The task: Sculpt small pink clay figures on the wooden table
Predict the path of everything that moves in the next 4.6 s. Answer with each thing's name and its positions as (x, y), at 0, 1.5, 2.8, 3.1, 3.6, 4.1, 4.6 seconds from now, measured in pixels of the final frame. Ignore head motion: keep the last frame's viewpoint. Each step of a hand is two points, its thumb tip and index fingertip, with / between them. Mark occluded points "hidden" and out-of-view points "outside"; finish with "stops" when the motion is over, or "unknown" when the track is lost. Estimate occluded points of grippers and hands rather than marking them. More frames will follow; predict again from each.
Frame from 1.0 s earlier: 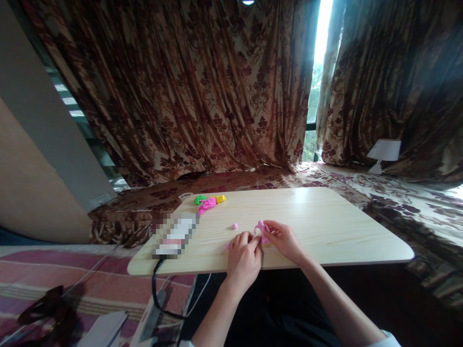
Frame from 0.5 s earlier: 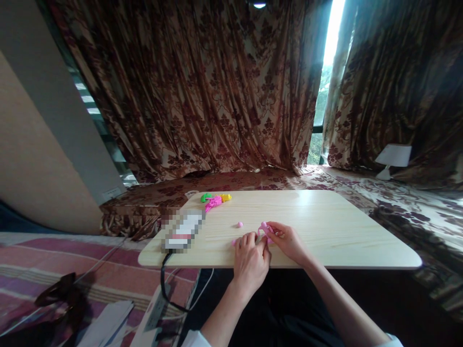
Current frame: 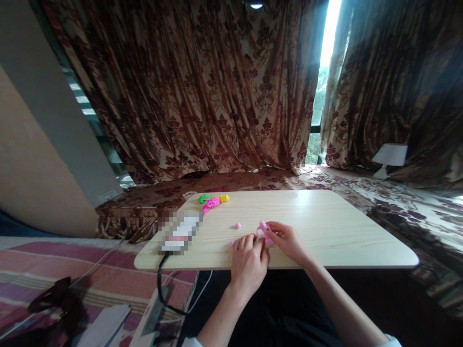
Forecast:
pink clay figure: (264, 232) (267, 230) (263, 222) (263, 223) (263, 223) (263, 222) (272, 232)
left hand: (265, 249)/(268, 241) (264, 228)/(264, 226) (263, 227)/(269, 232) (263, 227)/(270, 235) (262, 227)/(269, 234) (264, 227)/(270, 233) (270, 238)/(272, 239)
right hand: (268, 231)/(263, 225) (278, 225)/(271, 225) (272, 234)/(271, 232) (272, 235)/(268, 231) (273, 234)/(267, 231) (275, 231)/(270, 229) (285, 229)/(279, 220)

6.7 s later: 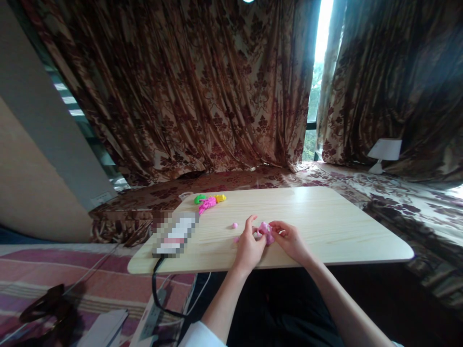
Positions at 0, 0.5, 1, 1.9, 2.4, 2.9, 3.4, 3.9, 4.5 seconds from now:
left hand: (266, 235)/(258, 216) (266, 234)/(258, 214) (267, 234)/(260, 214) (267, 234)/(261, 215) (264, 226)/(262, 206) (263, 226)/(257, 206) (264, 224)/(260, 207) (264, 224)/(259, 207) (264, 228)/(260, 210)
right hand: (272, 232)/(268, 228) (277, 228)/(271, 228) (274, 231)/(269, 229) (275, 229)/(270, 228) (279, 223)/(275, 218) (279, 220)/(272, 217) (266, 218)/(259, 219) stops

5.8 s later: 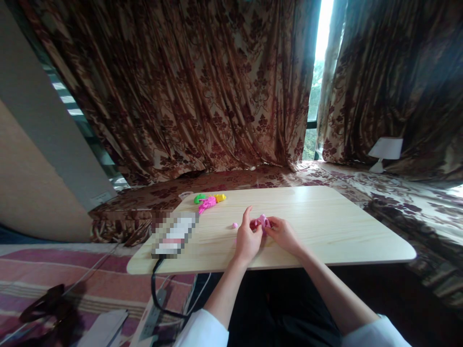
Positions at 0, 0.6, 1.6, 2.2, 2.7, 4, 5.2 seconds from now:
small pink clay piece: (213, 255) (213, 255) (213, 255) (213, 255) (213, 255) (249, 233) (259, 235)
left hand: (261, 225)/(253, 207) (261, 226)/(252, 207) (253, 242)/(262, 238) (258, 243)/(266, 236) (254, 239)/(265, 236) (245, 235)/(246, 235) (258, 237)/(261, 240)
right hand: (265, 227)/(261, 224) (266, 228)/(261, 221) (280, 236)/(264, 232) (274, 241)/(266, 242) (266, 227)/(263, 213) (258, 244)/(253, 232) (262, 237)/(256, 237)

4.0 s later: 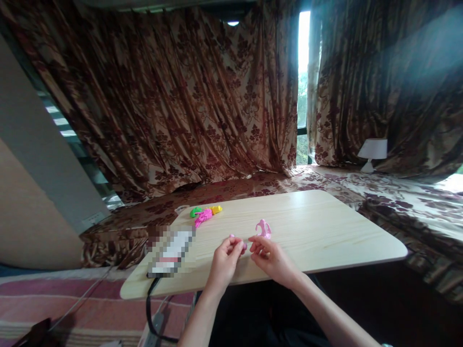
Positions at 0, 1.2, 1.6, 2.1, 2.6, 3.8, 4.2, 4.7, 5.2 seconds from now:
small pink clay piece: (242, 245) (251, 246) stops
left hand: (239, 247)/(241, 246) (252, 247)/(256, 250) (253, 248)/(257, 248) (253, 249)/(258, 244) (255, 250)/(259, 246) stops
right hand: (254, 255)/(248, 243) (256, 247)/(251, 248) (254, 249)/(251, 246) (256, 246)/(252, 247) (257, 246)/(252, 247) (258, 244)/(253, 245) (258, 245)/(253, 241) (257, 246)/(255, 248) (258, 245)/(255, 249)

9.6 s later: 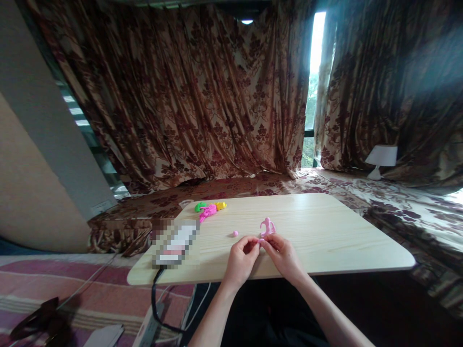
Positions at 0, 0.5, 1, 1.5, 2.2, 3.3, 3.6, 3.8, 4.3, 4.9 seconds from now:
small pink clay piece: (260, 241) (260, 241) (262, 241) (261, 241) (259, 226) (267, 235) stops
left hand: (260, 244)/(262, 244) (259, 243)/(262, 243) (261, 244)/(263, 245) (259, 242)/(260, 242) (262, 225)/(259, 231) (266, 237)/(267, 239) (265, 241)/(265, 240) stops
right hand: (264, 241)/(261, 245) (264, 241)/(260, 243) (264, 242)/(261, 245) (263, 242)/(261, 246) (285, 230)/(281, 227) (269, 237)/(263, 238) stops

